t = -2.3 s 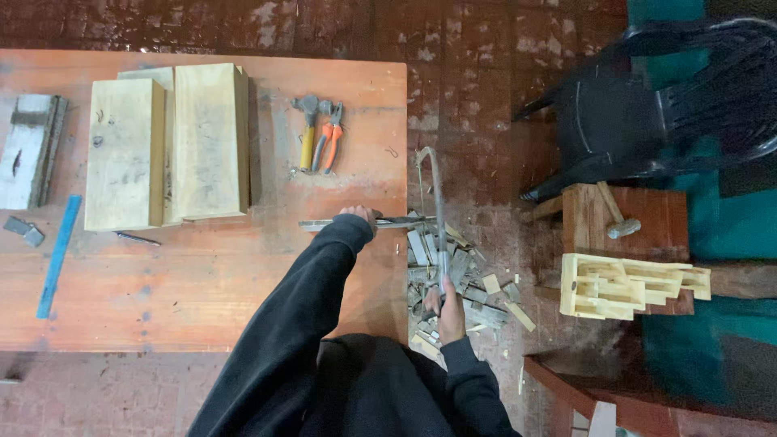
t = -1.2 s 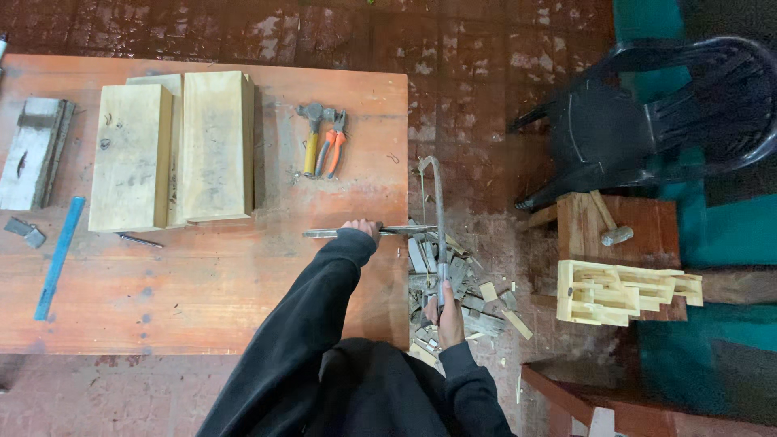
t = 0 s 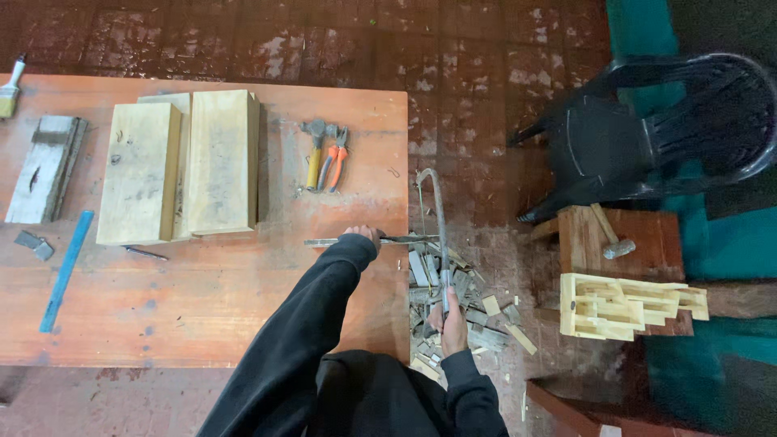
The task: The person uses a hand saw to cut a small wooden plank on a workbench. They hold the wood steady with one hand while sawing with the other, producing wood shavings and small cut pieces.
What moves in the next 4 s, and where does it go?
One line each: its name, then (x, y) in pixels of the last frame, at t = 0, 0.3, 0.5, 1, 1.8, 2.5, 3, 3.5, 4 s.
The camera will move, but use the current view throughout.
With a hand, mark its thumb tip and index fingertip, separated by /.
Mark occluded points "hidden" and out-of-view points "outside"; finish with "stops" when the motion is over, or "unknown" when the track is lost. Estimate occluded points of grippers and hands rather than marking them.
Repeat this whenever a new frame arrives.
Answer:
metal hacksaw: (442, 248) (441, 247) (442, 246) (441, 247) (442, 246) (443, 245) (443, 245) (439, 217) (439, 220)
left hand: (384, 244)/(373, 241) (383, 243)/(373, 239) (383, 242)/(372, 241) (383, 245)/(371, 241) (379, 242)/(379, 240) (382, 242)/(388, 216) (383, 243)/(376, 236) stops
right hand: (452, 288)/(439, 324) (449, 289)/(438, 324) (449, 288)/(437, 322) (451, 288)/(438, 326) (451, 290)/(445, 327) (452, 287)/(444, 325) (453, 281)/(443, 319) (445, 244)/(432, 277) (449, 242)/(436, 276)

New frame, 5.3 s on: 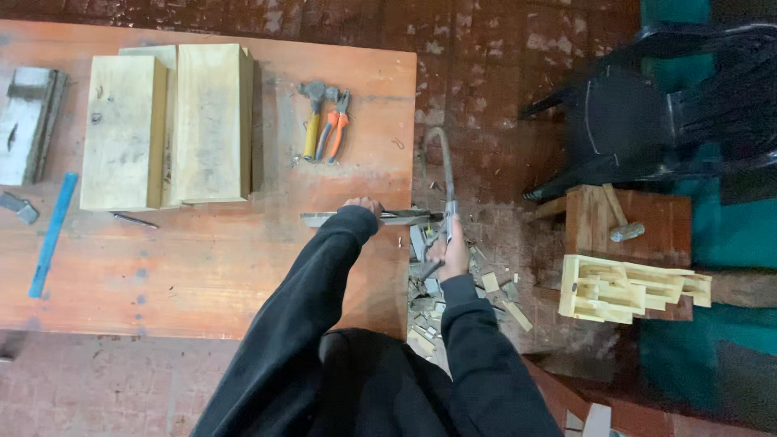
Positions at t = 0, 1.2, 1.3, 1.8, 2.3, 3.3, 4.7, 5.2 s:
metal hacksaw: (449, 200) (450, 224) (446, 207) (455, 210) (450, 220) (449, 214) (443, 225) (442, 217)
left hand: (381, 221)/(376, 214) (382, 232)/(374, 222) (382, 229)/(375, 225) (383, 224)/(378, 227) (376, 234)/(378, 217) (379, 222)/(371, 217) (384, 219)/(394, 196) (390, 231)/(394, 204)
right hand: (459, 215)/(445, 252) (468, 227)/(449, 265) (457, 209)/(446, 244) (466, 223)/(450, 255) (453, 231)/(442, 269) (455, 241)/(441, 274) (451, 241)/(439, 276) (438, 238)/(431, 258)

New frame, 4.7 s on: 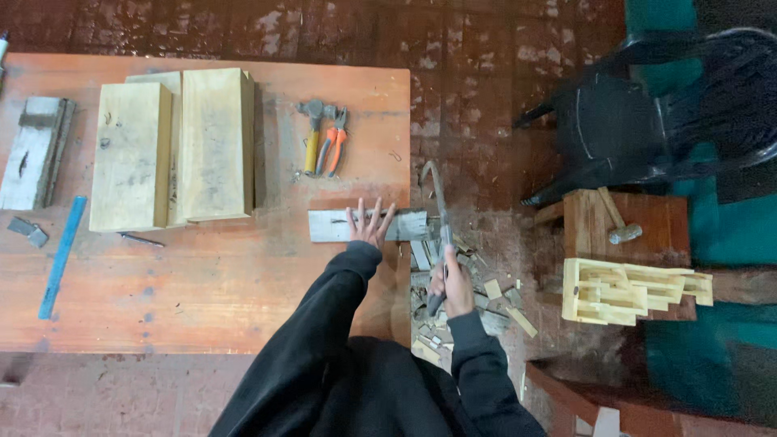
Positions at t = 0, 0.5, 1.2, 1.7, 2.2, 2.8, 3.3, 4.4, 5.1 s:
metal hacksaw: (444, 231) (443, 223) (441, 199) (452, 205) (454, 212) (440, 196) (462, 202) (467, 205) (459, 203)
left hand: (386, 228)/(395, 204) (392, 239)/(395, 212) (394, 237)/(396, 213) (394, 239)/(395, 214) stops
right hand: (452, 246)/(441, 281) (439, 244)/(433, 264) (432, 201)/(433, 216) (442, 212)/(452, 213) (446, 218)/(448, 234) (432, 207)/(435, 209) (456, 199)/(459, 208) (463, 218)/(463, 217) (452, 213)/(454, 214)

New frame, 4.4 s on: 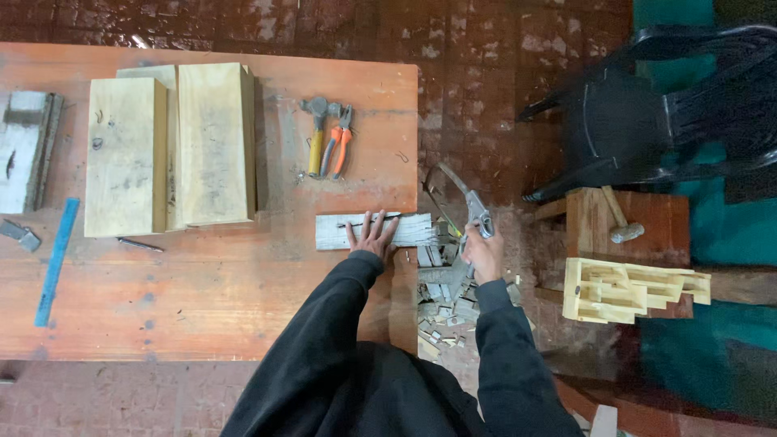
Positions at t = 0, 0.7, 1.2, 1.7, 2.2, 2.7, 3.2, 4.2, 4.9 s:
metal hacksaw: (475, 212) (467, 209) (466, 220) (456, 201) (458, 208) (463, 233) (448, 232) stops
left hand: (394, 247)/(398, 219) (393, 246)/(397, 219) (394, 247)/(397, 218) (395, 246)/(398, 217) (395, 246)/(397, 217) (393, 249)/(397, 222) (403, 254)/(397, 219) (392, 252)/(381, 210) (398, 253)/(390, 214)
right hand: (470, 226)/(471, 224) (460, 219)/(461, 220) (460, 239)/(461, 238) (450, 208)/(448, 212) (448, 217)/(454, 234) (456, 247)/(449, 276) (457, 251)/(435, 275) (448, 254)/(439, 279) (444, 255)/(443, 263)

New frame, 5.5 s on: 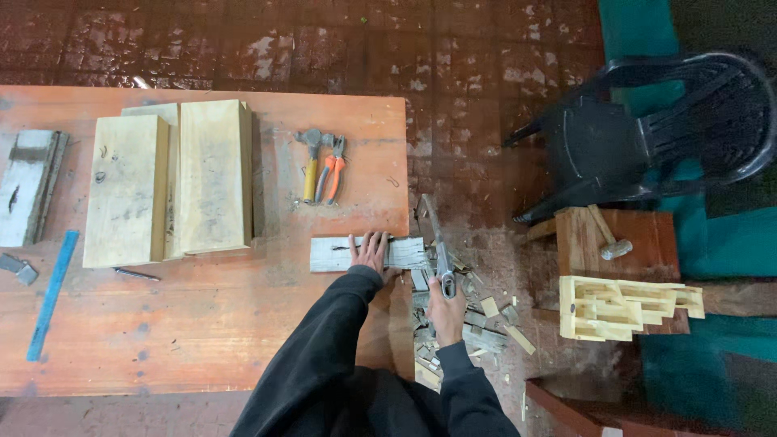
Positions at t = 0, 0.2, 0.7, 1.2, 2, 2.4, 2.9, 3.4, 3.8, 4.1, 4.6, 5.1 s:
metal hacksaw: (441, 257) (442, 253) (458, 259) (444, 244) (436, 219) (436, 226) (437, 218) (451, 231) (451, 230) (438, 223) (443, 240) (444, 223)
right hand: (434, 278)/(432, 282) (436, 272)/(435, 276) (447, 275)/(450, 279) (436, 257)/(432, 270) (427, 217)/(428, 238) (426, 227)/(427, 247) (431, 224)/(430, 243) (441, 236)/(442, 260) (440, 235)/(443, 265) (428, 227)/(427, 243) (430, 257)/(432, 273) (433, 235)/(439, 258)

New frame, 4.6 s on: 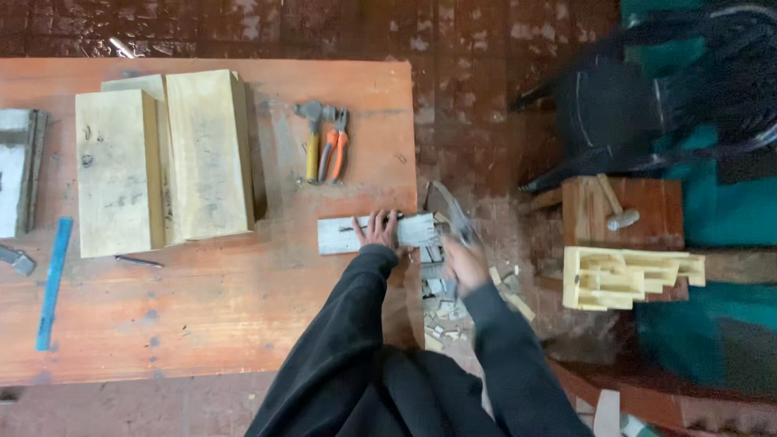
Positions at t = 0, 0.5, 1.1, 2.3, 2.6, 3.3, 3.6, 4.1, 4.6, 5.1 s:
metal hacksaw: (458, 223) (458, 204) (443, 202) (439, 208) (451, 246) (460, 217) (452, 220) (466, 235) (446, 215) (473, 242)
small weathered gray plank: (376, 233) (375, 230) (374, 232) (374, 235) (375, 249) (371, 233) stops
left hand: (407, 251)/(394, 212) (406, 248)/(393, 208) (409, 250)/(393, 210) (405, 254)/(394, 210) (401, 270)/(396, 224) (404, 253)/(392, 211) (405, 255)/(395, 214) (405, 252)/(395, 210) stops
right hand: (443, 240)/(446, 257) (446, 217)/(452, 241) (433, 210)/(436, 225) (429, 217)/(428, 228) (443, 254)/(444, 280) (449, 218)/(456, 245) (442, 228)/(445, 243) (457, 248)/(456, 266) (435, 229)/(439, 246) (465, 258)/(466, 262)

